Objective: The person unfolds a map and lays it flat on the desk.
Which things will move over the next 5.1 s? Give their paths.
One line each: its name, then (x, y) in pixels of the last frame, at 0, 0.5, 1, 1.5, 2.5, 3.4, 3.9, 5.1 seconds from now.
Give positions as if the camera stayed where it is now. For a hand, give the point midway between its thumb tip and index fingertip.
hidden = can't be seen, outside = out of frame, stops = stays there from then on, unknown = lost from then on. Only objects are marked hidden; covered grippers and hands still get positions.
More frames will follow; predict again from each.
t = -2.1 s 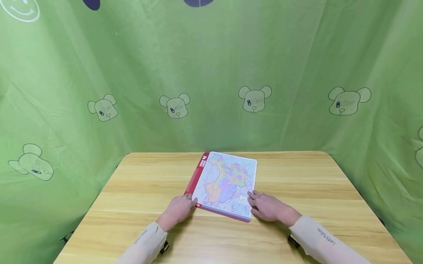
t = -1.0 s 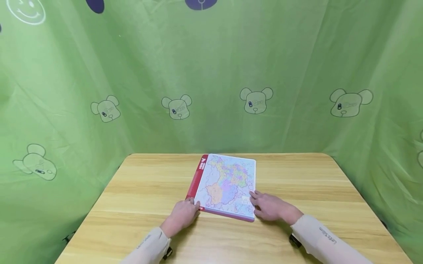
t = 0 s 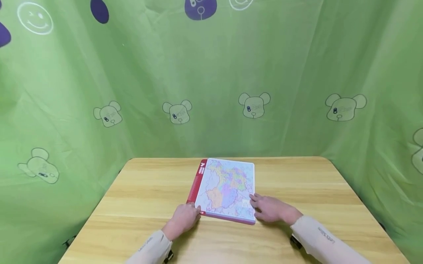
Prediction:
left hand: (210, 211) (211, 212) (213, 212) (215, 215) (217, 217) stops

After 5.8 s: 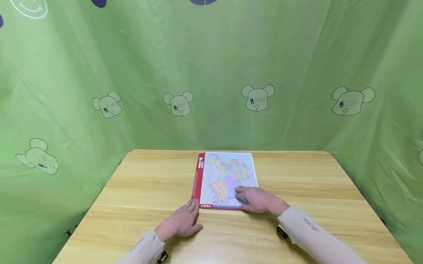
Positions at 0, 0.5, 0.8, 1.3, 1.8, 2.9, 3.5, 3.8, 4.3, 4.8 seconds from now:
folding map with red border: (226, 180) (226, 179) (226, 179) (226, 179) (227, 179) (229, 177) (230, 175) (230, 176) (233, 175) (235, 175)
right hand: (247, 200) (230, 202) (222, 204) (218, 204) (219, 200) (229, 185) (245, 173) (257, 166) (269, 165) (280, 166)

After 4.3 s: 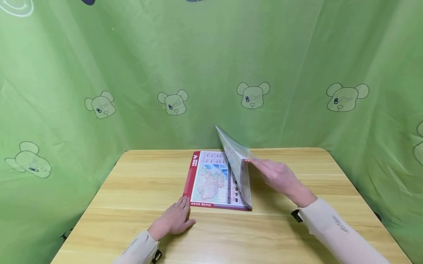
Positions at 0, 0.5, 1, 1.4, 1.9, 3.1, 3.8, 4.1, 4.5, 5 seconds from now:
folding map with red border: (229, 174) (231, 174) (232, 173) (238, 173) (241, 173) (269, 178) (275, 182) stops
left hand: (203, 208) (199, 208) (194, 209) unknown
right hand: (265, 163) (275, 164) (282, 166) (292, 169) (301, 173) (337, 197) (343, 206) (339, 208) (334, 210) (331, 213)

